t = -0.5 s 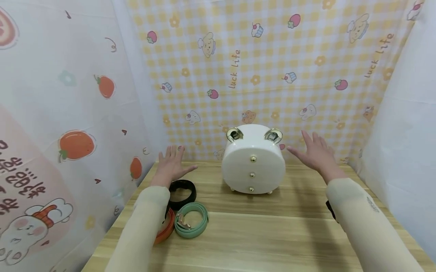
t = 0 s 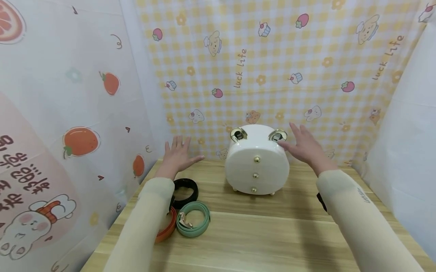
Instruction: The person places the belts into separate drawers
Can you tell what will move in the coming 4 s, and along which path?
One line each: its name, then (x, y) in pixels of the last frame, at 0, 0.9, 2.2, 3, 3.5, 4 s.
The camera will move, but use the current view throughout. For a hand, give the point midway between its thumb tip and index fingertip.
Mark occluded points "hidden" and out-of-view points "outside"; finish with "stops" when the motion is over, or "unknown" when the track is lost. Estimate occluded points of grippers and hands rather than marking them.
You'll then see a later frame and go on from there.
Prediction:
right hand: (283, 131) (271, 131) (271, 135) stops

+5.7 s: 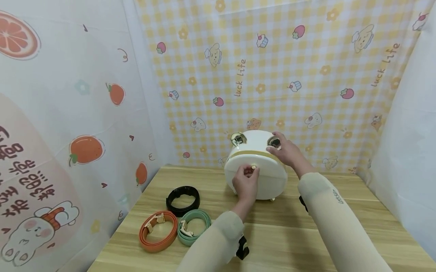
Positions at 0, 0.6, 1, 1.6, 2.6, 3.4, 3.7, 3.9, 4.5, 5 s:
white arched top drawer with gold knob: (256, 165) (256, 169) (255, 173) (255, 176) stops
left hand: (254, 169) (255, 175) (255, 182) (254, 189) (250, 190) (205, 175) (196, 173) (188, 174) (169, 180) (157, 195)

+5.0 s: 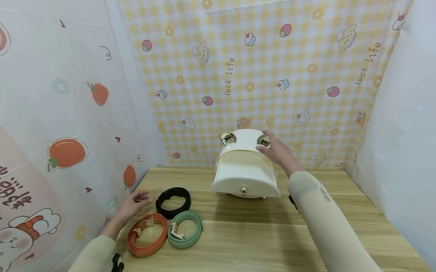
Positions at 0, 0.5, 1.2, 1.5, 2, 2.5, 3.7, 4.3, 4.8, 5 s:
orange coiled belt: (148, 234) (148, 234) (148, 234) (148, 234) (147, 235) (147, 235) (147, 221) (164, 201) (180, 180) (188, 171)
left hand: (146, 198) (138, 212) (140, 220) (141, 221) (142, 221) (142, 222) (141, 208) (155, 186) (168, 166) (175, 159)

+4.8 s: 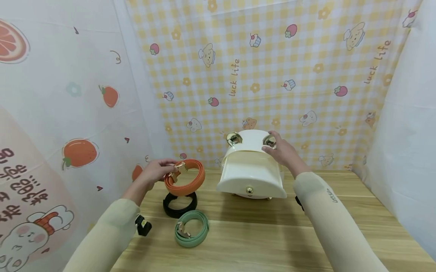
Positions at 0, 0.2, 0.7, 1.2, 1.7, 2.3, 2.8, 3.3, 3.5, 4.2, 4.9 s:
orange coiled belt: (185, 178) (192, 169) (217, 157) (234, 158) (241, 158) (238, 159) (242, 164) (245, 164) (247, 164) (249, 165) (252, 169)
left hand: (174, 166) (182, 159) (206, 148) (222, 149) (228, 150) (226, 152) (230, 156) (233, 158) (235, 158) (236, 160) (233, 150)

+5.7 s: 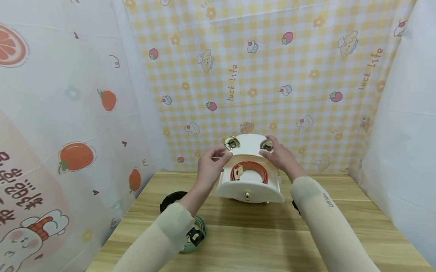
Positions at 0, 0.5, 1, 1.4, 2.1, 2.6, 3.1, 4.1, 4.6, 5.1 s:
white arched top drawer with gold knob: (249, 184) (249, 184) (249, 184) (249, 184) (249, 184) (250, 182) (249, 176) (249, 170) (249, 167) (249, 166)
left hand: (227, 152) (229, 168) (233, 184) (242, 197) (248, 198) (248, 192) (247, 184) (248, 173) (248, 170) (248, 168)

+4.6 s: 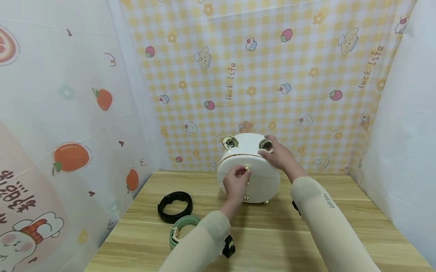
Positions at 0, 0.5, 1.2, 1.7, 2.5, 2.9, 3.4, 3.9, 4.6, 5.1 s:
white rectangular middle drawer with gold knob: (250, 184) (250, 184) (250, 184) (246, 182) (245, 187) (244, 189) (245, 192) (245, 195) (245, 199) (246, 201)
left hand: (247, 170) (247, 169) (241, 179) (246, 185) (246, 191) (245, 195) (245, 201) (245, 206) (244, 212) (243, 214)

